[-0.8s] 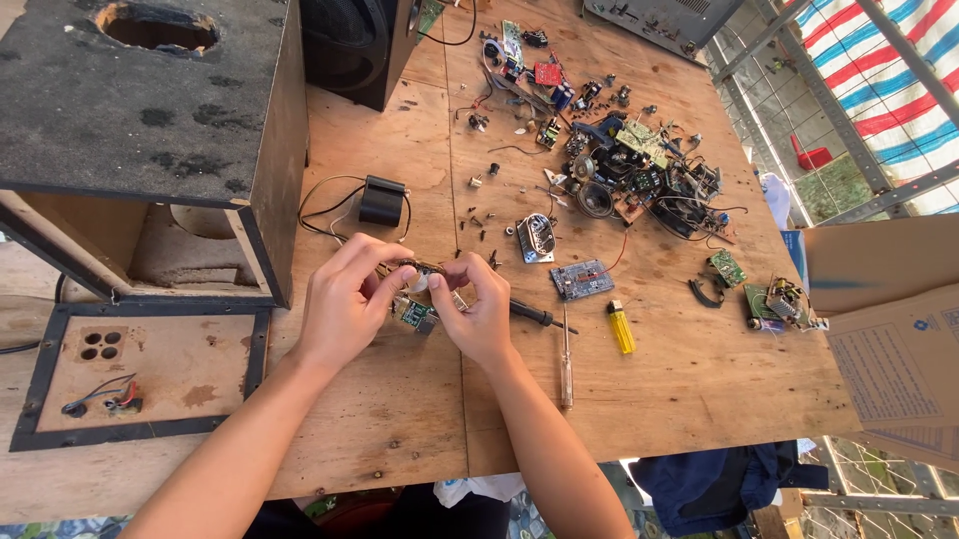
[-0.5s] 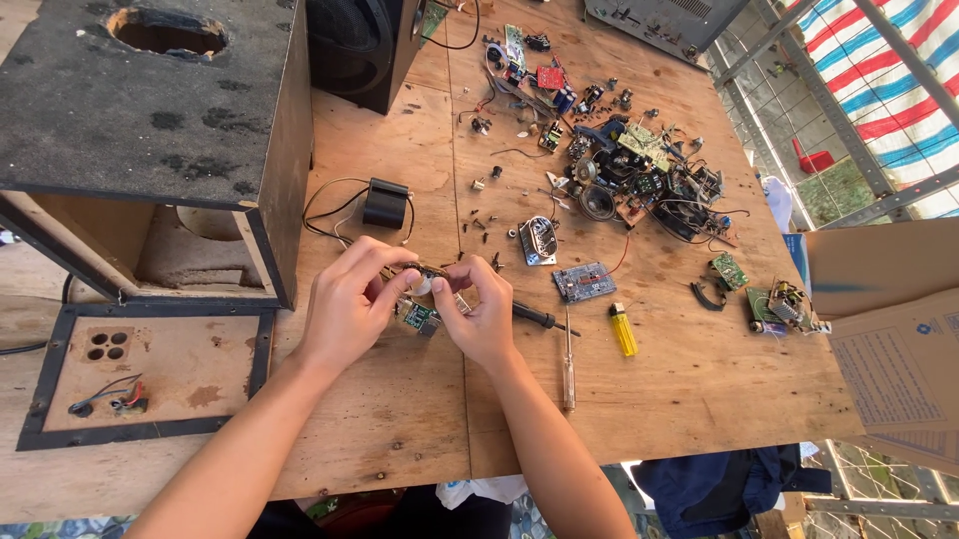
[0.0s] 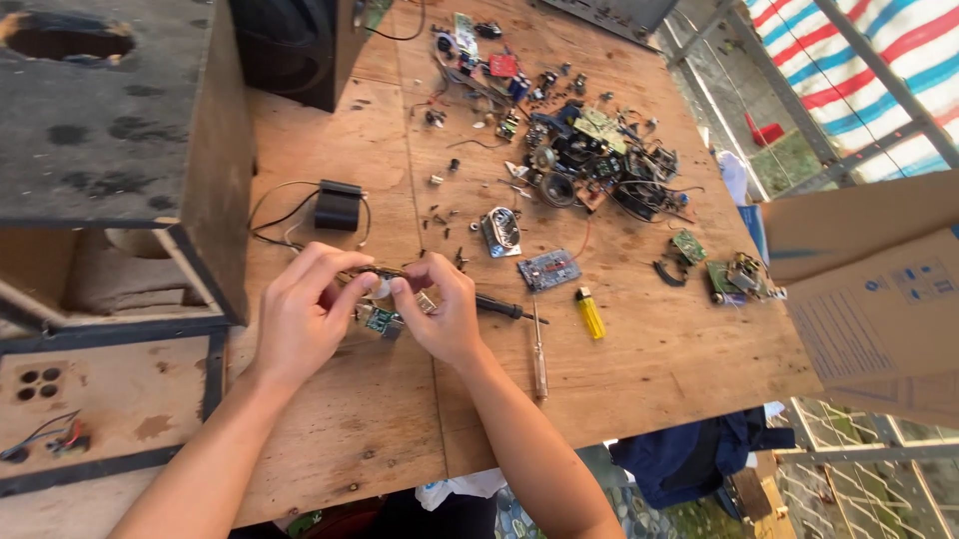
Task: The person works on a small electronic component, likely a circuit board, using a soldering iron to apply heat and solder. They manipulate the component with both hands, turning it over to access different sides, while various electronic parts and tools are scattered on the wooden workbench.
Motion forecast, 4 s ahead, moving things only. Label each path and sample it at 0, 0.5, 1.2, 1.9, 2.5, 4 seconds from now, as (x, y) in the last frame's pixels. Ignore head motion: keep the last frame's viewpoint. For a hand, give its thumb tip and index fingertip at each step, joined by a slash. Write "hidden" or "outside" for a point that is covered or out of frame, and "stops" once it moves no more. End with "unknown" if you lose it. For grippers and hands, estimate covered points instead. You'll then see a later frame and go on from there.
left hand: (373, 273)/(376, 263) (375, 276)/(376, 267) (376, 275)/(373, 264) (375, 275)/(375, 266) (371, 278)/(373, 267) (355, 272)/(334, 241)
right hand: (391, 279)/(402, 282) (398, 281)/(407, 286) (397, 281)/(407, 287) (396, 283)/(405, 289) (394, 284)/(401, 290) (417, 262)/(413, 276)

